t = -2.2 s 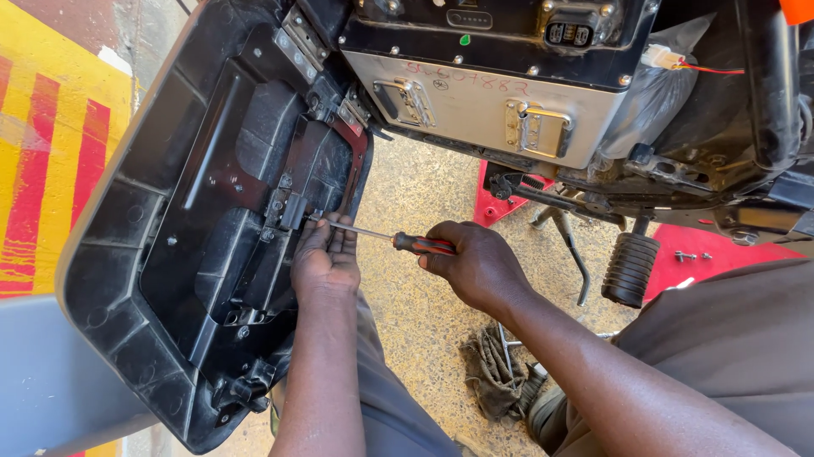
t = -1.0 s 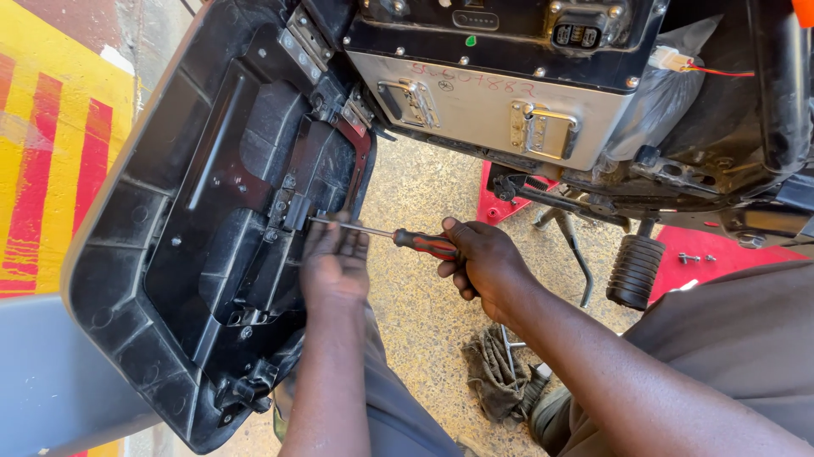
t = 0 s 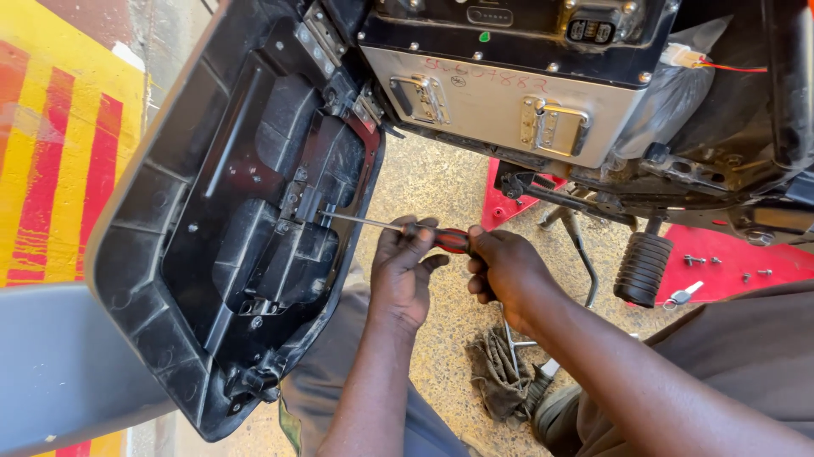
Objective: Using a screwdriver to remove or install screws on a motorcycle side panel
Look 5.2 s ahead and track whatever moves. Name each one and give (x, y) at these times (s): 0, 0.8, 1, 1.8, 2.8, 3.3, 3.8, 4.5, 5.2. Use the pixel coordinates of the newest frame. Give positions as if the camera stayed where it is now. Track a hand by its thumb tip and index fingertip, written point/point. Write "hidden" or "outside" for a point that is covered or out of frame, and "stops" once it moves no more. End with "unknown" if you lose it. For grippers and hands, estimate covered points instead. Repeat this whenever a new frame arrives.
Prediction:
right hand: (477, 227)/(467, 247) (479, 215)/(473, 270) (459, 247)/(472, 237) (449, 225)/(465, 249) (450, 248)/(469, 231) (449, 244)/(461, 234) (449, 237)/(460, 240) (451, 222)/(458, 259) (434, 254)/(452, 240)

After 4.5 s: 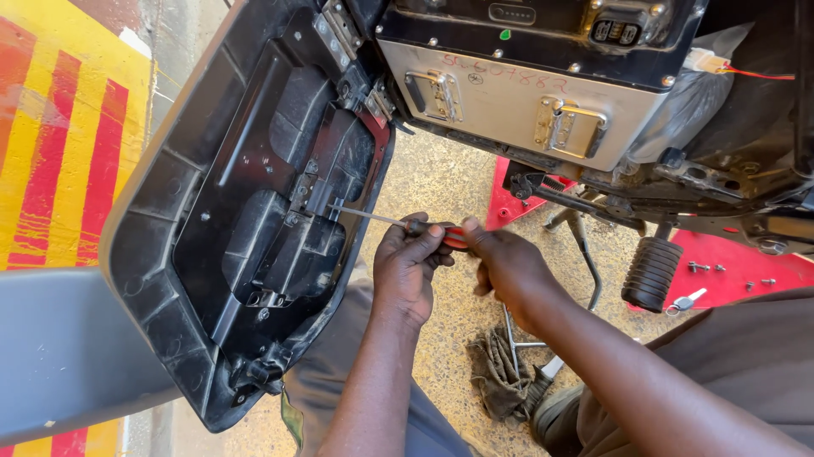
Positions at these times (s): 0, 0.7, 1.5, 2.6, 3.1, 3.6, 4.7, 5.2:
red and black screwdriver: (411, 226) (408, 224) (407, 238) (396, 236) (406, 241) (398, 236) (340, 236) (333, 241)
black hinged motorcycle side panel: (254, 211) (254, 211) (267, 212) (263, 216) (271, 215) (269, 213) (283, 199) (284, 200)
left hand: (435, 229)/(419, 219) (434, 223)/(420, 222) (213, 375)/(207, 359) (208, 396)/(210, 355) (207, 394)/(219, 365) (210, 393)/(200, 357) (209, 380)/(211, 323) (208, 377)/(213, 324)
right hand: (466, 218)/(470, 256) (447, 250)/(465, 237) (438, 268)/(434, 229) (434, 261)/(402, 238) (430, 272)/(409, 231) (438, 261)/(401, 236) (399, 274)/(362, 234) (387, 278)/(356, 236)

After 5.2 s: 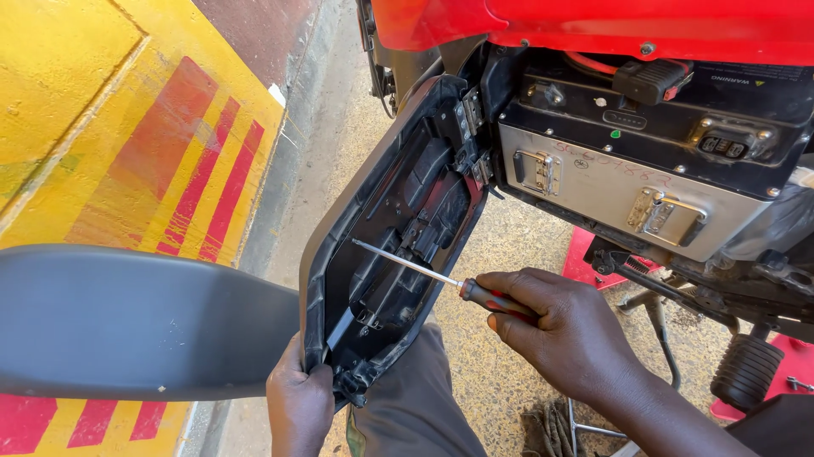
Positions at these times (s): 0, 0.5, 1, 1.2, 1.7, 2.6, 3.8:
red and black screwdriver: (458, 284) (457, 284) (456, 285) (455, 286) (448, 289) (489, 264) (481, 263)
right hand: (500, 325)/(478, 284) (500, 326)/(476, 284) (498, 328)/(474, 286) (498, 317)/(474, 281) (493, 328)/(457, 287) (515, 301)/(500, 260) (518, 297)/(490, 263)

